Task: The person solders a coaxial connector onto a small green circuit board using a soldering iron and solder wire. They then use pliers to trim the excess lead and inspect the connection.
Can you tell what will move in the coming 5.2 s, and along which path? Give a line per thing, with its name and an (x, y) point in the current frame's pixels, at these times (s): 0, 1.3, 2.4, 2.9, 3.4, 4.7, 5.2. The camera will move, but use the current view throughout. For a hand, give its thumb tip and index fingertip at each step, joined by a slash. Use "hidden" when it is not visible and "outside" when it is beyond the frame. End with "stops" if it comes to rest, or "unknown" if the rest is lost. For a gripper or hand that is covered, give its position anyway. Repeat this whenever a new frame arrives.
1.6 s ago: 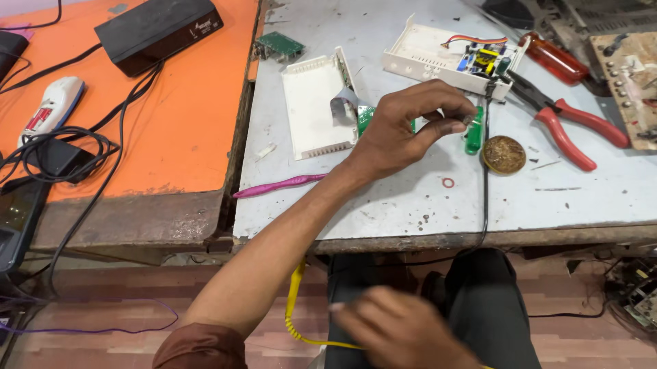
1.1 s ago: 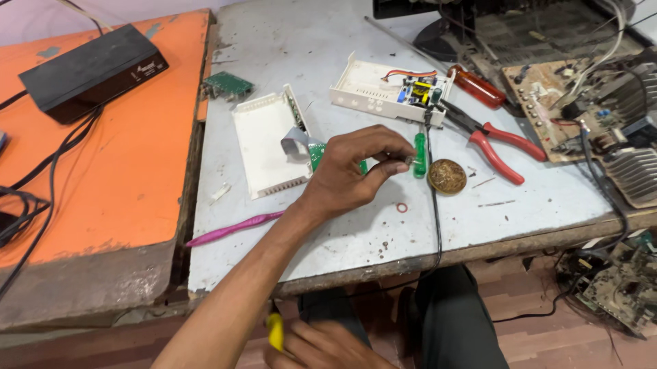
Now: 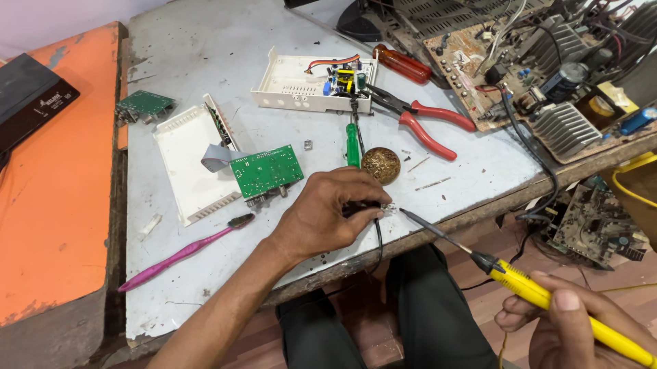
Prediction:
yellow soldering iron: (515, 282) (506, 281) (497, 281) (569, 270) (526, 274) (499, 274) (505, 271)
small metal coaxial connector: (387, 209) (389, 204) (392, 202) (390, 200) (390, 196) stops
left hand: (381, 215)/(389, 199) (384, 212)/(392, 198) (387, 211)/(390, 196) (384, 208)/(387, 196) (379, 205)/(389, 195) (373, 201)/(391, 195) (378, 194)/(389, 188)
right hand: (565, 288)/(543, 278) (553, 291)/(536, 276) (537, 294)/(527, 282) (612, 271)/(570, 269) (585, 283)/(559, 273) (540, 294)/(528, 276) (550, 287)/(534, 271)

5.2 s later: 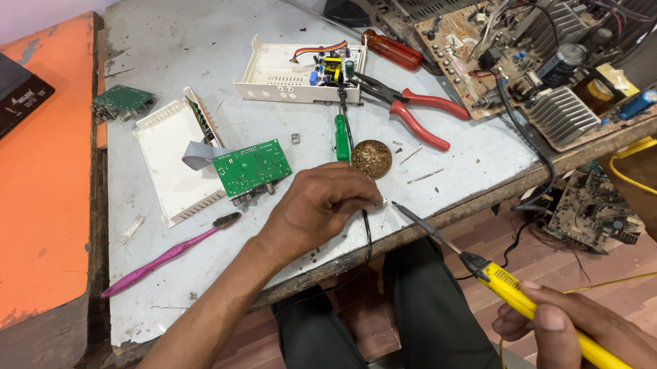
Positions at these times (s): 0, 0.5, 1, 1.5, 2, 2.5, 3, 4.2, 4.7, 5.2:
yellow soldering iron: (501, 283) (499, 280) (497, 280) (554, 271) (525, 272) (499, 280) (491, 284) (473, 291) (471, 292) (464, 297)
left hand: (367, 204)/(378, 198) (369, 202)/(382, 193) (371, 203)/(383, 192) (368, 202)/(377, 191) (369, 205)/(376, 196) (371, 214)/(376, 211) (371, 213)/(373, 204) (371, 212)/(373, 202) (373, 212)/(373, 203) (372, 212)/(370, 207)
right hand: (548, 299)/(532, 281) (543, 289)/(528, 278) (539, 287)/(526, 277) (608, 276)/(573, 267) (577, 281)/(555, 270) (548, 297)/(535, 282) (526, 304)/(521, 288) (498, 314)/(505, 296) (493, 320)/(499, 297) (479, 326)/(482, 300)

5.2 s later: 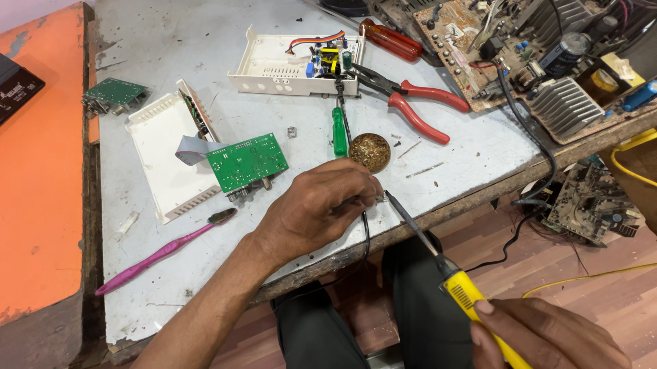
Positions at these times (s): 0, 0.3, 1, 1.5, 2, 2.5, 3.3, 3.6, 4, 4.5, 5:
yellow soldering iron: (463, 293) (462, 294) (457, 294) (502, 316) (560, 305) (510, 299) (501, 294) (498, 292) (499, 291) (525, 283) (621, 286)
small metal coaxial connector: (379, 198) (379, 198) (377, 197) (398, 187) (384, 192) (389, 190) (391, 189) (391, 190) (391, 189) (387, 177) (387, 196)
left hand: (371, 209)/(369, 203) (371, 209)/(370, 202) (370, 208)/(370, 200) (383, 197)/(373, 198) (365, 196)/(360, 198) (377, 190)/(359, 199) (381, 191)/(359, 199) (380, 192)/(359, 200) (379, 191)/(357, 198) (378, 179)/(357, 191) (378, 195)/(361, 209)
right hand: (478, 322)/(481, 296) (475, 327)/(474, 301) (468, 327)/(471, 302) (514, 345)/(515, 319) (559, 341)/(562, 315) (524, 328)/(536, 302) (515, 326)/(524, 298) (513, 327)/(521, 298) (516, 321)/(524, 296) (552, 307)/(554, 279) outside/(638, 294)

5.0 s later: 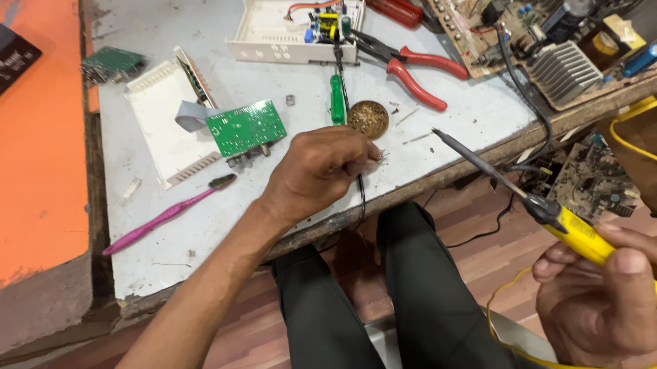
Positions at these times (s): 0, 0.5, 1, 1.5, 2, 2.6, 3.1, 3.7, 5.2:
yellow soldering iron: (577, 234) (550, 249) outside (206, 315) (164, 365) hidden hidden hidden hidden
small metal coaxial connector: (377, 158) (384, 161) (208, 136) (199, 187) (265, 134) outside outside (230, 38) (215, 57)
green circuit board with ribbon cable: (245, 128) (245, 128) (245, 128) (245, 128) (245, 128) (251, 115) (169, 57) (206, 55) (214, 60)
left hand: (369, 158)/(352, 170) (363, 160)/(348, 168) (204, 153)/(188, 151) (204, 194)/(188, 181) (250, 147)/(235, 139) (248, 138)/(244, 83) (180, 61)/(161, 12) (194, 72)/(178, 25) (220, 78)/(193, 36)
right hand: (627, 257)/(597, 246) (585, 259)/(564, 256) outside/(299, 358) (242, 337)/(220, 316) (261, 154)/(258, 121) outside (235, 14)/outside (246, 47)/(235, 23) (231, 66)/(219, 47)

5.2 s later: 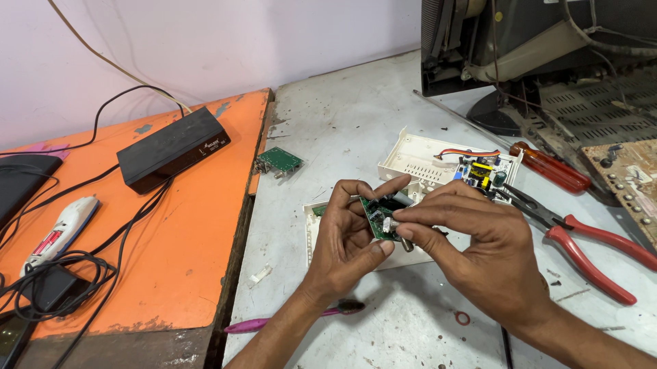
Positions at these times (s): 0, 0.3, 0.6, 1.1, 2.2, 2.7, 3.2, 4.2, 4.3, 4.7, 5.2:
small metal coaxial connector: (390, 224) (389, 225) (389, 225) (385, 229) (389, 230) (387, 224) (395, 219) (403, 212) (403, 212) (405, 212) (402, 216)
green circuit board with ribbon cable: (382, 218) (381, 218) (381, 219) (379, 217) (380, 218) (379, 215) (384, 219) (379, 240) stops
left hand: (389, 244)/(371, 197) (389, 243)/(373, 197) (390, 243)/(373, 197) (390, 242)/(372, 197) (397, 244)/(376, 202) (398, 239)/(376, 198) (397, 236)/(375, 198) (397, 229)/(388, 208) stops
right hand: (405, 236)/(398, 217) (403, 238)/(397, 218) (402, 237)/(396, 218) (397, 246)/(389, 227) (395, 254)/(389, 229) (396, 248)/(390, 226) (406, 239)/(398, 216) (416, 220)/(407, 210) (413, 219)/(408, 210) (415, 219)/(405, 205) (413, 225)/(404, 212)

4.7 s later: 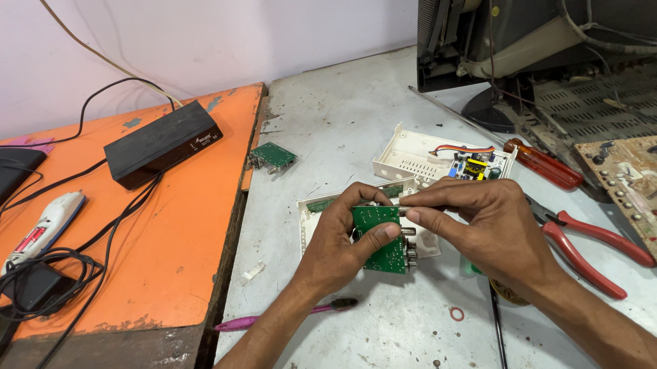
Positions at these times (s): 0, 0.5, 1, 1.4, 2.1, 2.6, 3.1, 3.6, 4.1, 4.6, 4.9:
small metal coaxial connector: (403, 210) (400, 215) (397, 221) (397, 221) (401, 221) hidden hidden hidden hidden (399, 237) (408, 232)
green circuit board with ribbon cable: (379, 239) (377, 239) (391, 234) (394, 230) (394, 235) (399, 239) (394, 238) (379, 231) (379, 236) (383, 240) (392, 243)
left hand: (398, 229)/(389, 209) (394, 229)/(388, 210) (395, 237)/(388, 214) (396, 238)/(388, 218) (398, 237)/(390, 216) (399, 244)/(394, 222) (399, 248)/(391, 227) (397, 239)/(389, 231) (396, 244)/(391, 232) (396, 248)/(387, 239) (380, 249)/(386, 248)
right hand: (413, 217)/(403, 203) (411, 224)/(402, 210) (409, 236)/(399, 218) (407, 240)/(396, 219) (416, 232)/(400, 215) (420, 240)/(400, 221) (420, 246)/(399, 229) (414, 259)/(396, 240) (404, 257)/(396, 238) (412, 254)/(404, 237) (420, 245)/(411, 227)

